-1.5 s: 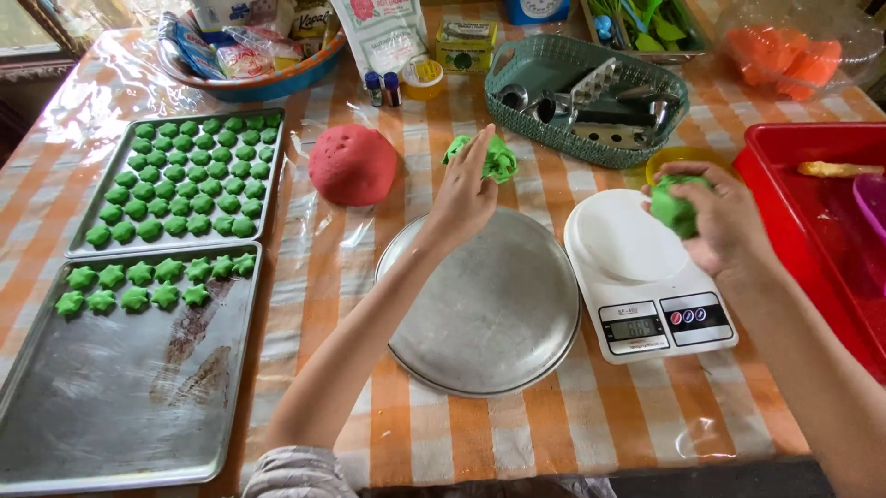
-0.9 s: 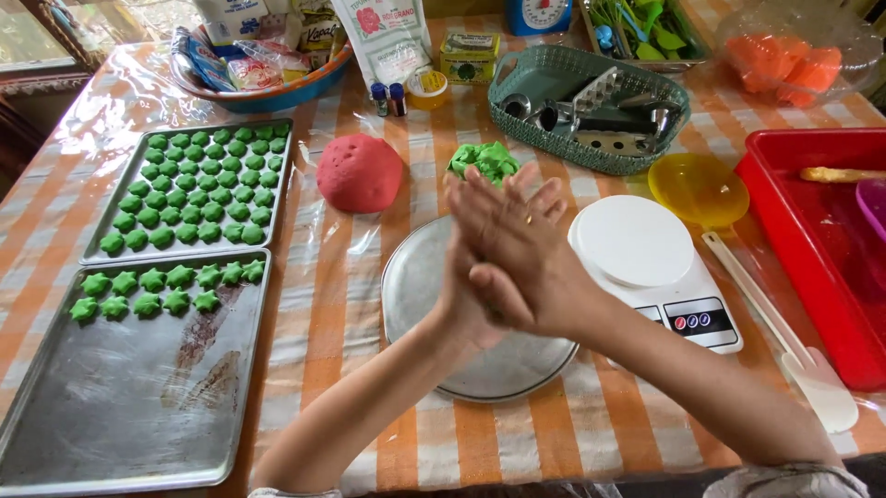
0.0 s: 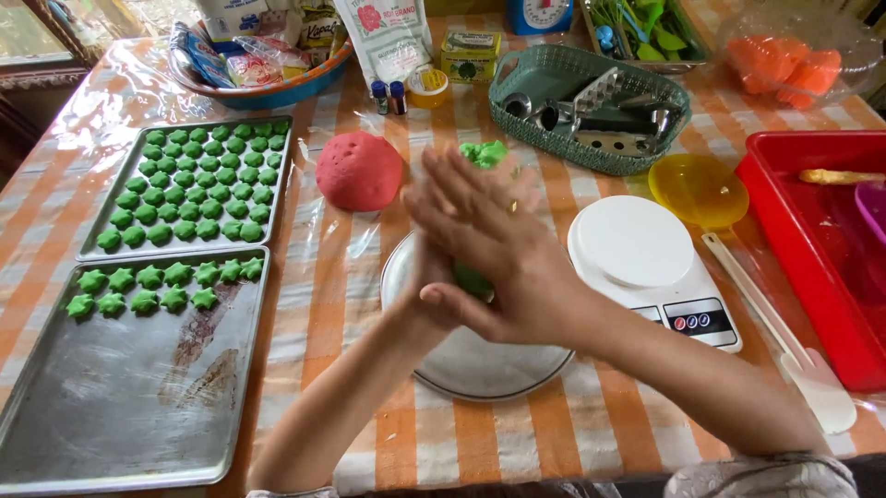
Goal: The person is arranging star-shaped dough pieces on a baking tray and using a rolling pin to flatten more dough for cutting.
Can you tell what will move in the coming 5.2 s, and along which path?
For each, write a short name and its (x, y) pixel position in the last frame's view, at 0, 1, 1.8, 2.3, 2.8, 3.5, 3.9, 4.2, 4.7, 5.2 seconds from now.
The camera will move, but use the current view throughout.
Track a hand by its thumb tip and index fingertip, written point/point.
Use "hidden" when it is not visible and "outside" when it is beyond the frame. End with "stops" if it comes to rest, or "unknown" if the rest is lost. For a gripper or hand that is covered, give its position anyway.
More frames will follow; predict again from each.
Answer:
smooth green dough piece: (473, 278) (517, 263) (484, 267) (464, 269) (476, 258) (490, 260) (499, 262) hidden hidden hidden
left hand: (435, 206)/(472, 141) (471, 230)/(487, 214) (462, 220)/(469, 209) (462, 238)/(470, 223) (469, 235)/(478, 224) (470, 223)/(483, 211) (470, 231)/(479, 221) (470, 226)/(484, 209) (471, 228)/(482, 215) (471, 224)/(483, 207)
right hand: (431, 278)/(419, 192) (478, 273)/(477, 210) (427, 293)/(421, 223) (431, 278)/(424, 225) (434, 260)/(437, 203) (423, 301)/(417, 228) (467, 259)/(474, 209) (459, 357)/(441, 284) (447, 318)/(435, 257) (443, 298)/(433, 242)

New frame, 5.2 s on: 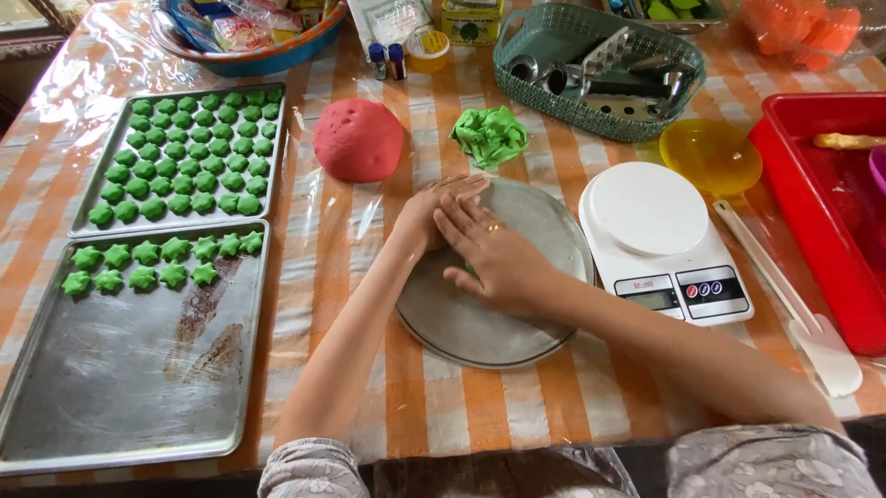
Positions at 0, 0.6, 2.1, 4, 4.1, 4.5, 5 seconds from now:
smooth green dough piece: hidden hidden (505, 237) (489, 250) (493, 267) (488, 259) (483, 252)
left hand: (475, 199)/(487, 182) (462, 204)/(472, 189) (469, 208)/(480, 194) (419, 258)/(419, 196) (470, 202)/(485, 185) (463, 207)/(480, 191) (459, 207)/(469, 196)
right hand: (447, 275)/(436, 217) (436, 287)/(429, 218) (477, 235)/(489, 190) (410, 301)/(395, 219) (424, 356)/(396, 270) (422, 308)/(405, 231) (422, 229)/(419, 168)

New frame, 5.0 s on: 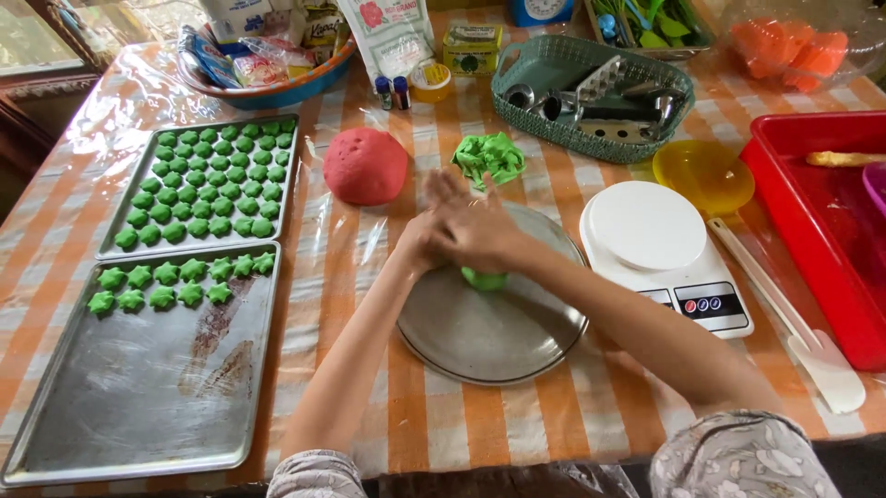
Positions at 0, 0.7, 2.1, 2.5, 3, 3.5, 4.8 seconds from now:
smooth green dough piece: (485, 268) hidden (518, 268) (521, 291) (486, 283) hidden hidden
left hand: (463, 227)/(472, 216) (474, 222)/(484, 209) (474, 228)/(487, 218) (472, 221)/(487, 206) stops
right hand: (426, 247)/(424, 190) (429, 327)/(416, 251) (459, 240)/(468, 187) (470, 340)/(455, 274) (454, 321)/(436, 266) (441, 355)/(405, 311) (471, 361)/(445, 290)

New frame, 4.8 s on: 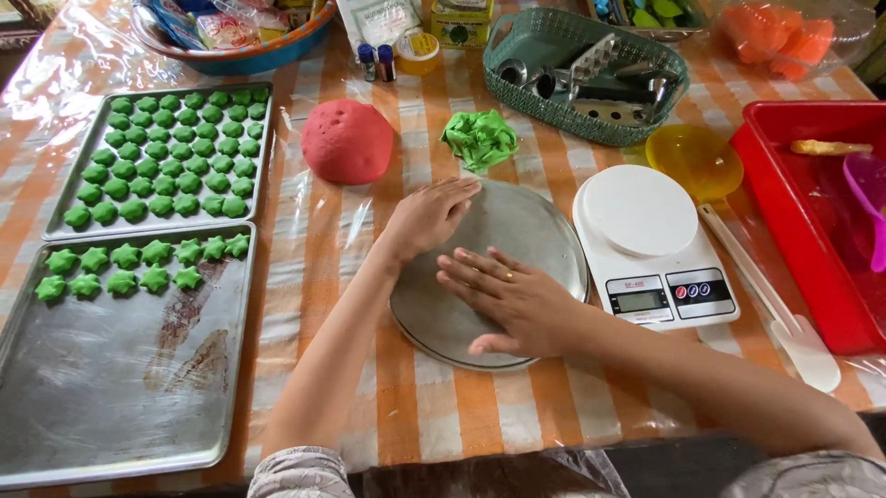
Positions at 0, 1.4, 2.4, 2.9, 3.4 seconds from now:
smooth green dough piece: hidden (533, 277) (502, 273) (488, 271) (489, 261)
left hand: (465, 203)/(480, 187) (465, 202)/(479, 186) (464, 219)/(457, 210) stops
right hand: (466, 349)/(439, 274) (490, 259)/(484, 196) (415, 261)/(413, 195) (414, 240)/(411, 181) (429, 199)/(433, 160)

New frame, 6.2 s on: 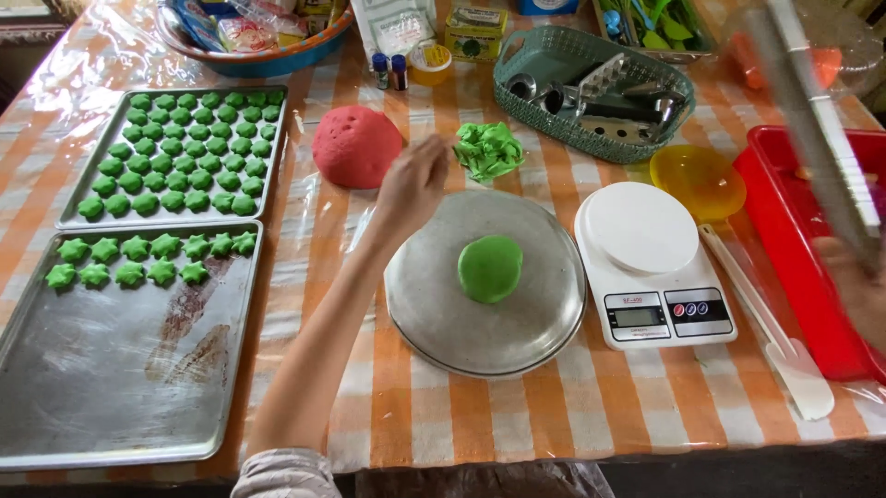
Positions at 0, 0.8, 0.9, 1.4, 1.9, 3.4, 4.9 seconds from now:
smooth green dough piece: (490, 268) (490, 268) (490, 268) (487, 253) (490, 255) (489, 224) (495, 251)
steel rolling pin: (822, 138) (494, 276) (495, 270) (487, 237) (488, 262) (485, 227) (497, 283)
left hand: (445, 154)/(457, 136) (460, 284)/(429, 284) (459, 260)/(427, 281) (442, 197)/(417, 237) (466, 272)/(443, 228) (453, 173)/(436, 181) (446, 304)/(436, 280)
right hand: (806, 251)/(820, 229) (523, 292)/(548, 263) (522, 283)/(543, 252) (504, 211)/(511, 187) (514, 281)/(527, 230) (501, 189)/(508, 172) (561, 285)/(553, 266)

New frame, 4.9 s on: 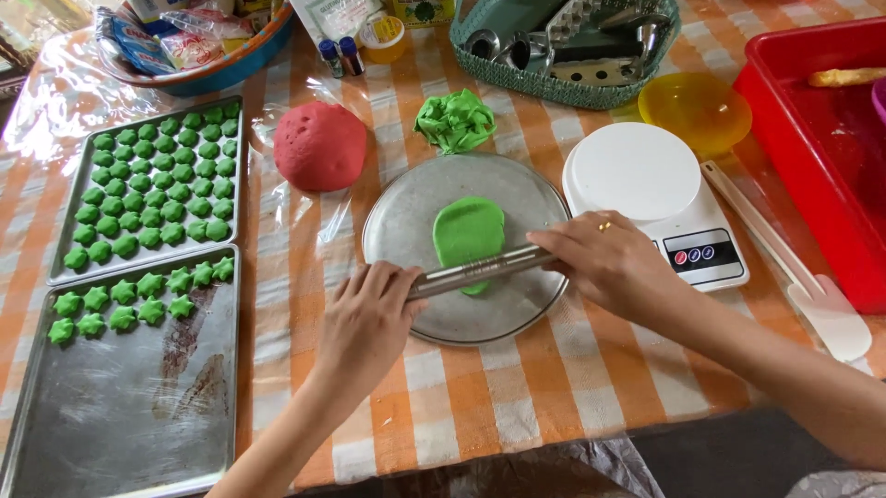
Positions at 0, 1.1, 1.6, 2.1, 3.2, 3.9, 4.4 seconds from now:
steel rolling pin: (478, 270) (467, 187) (462, 219) (476, 258) (462, 199) (469, 243) (469, 250)
left hand: (427, 300)/(415, 276) (387, 149)/(387, 153) (412, 211)/(401, 192) (434, 319)/(410, 265) (428, 176)/(417, 170) (430, 286)/(417, 244) (412, 278)/(409, 252)
right hand: (546, 260)/(534, 242) (469, 141)/(475, 86) (480, 219)/(482, 160) (512, 310)/(508, 246) (468, 182)/(480, 139) (532, 256)/(522, 172) (548, 249)/(546, 231)

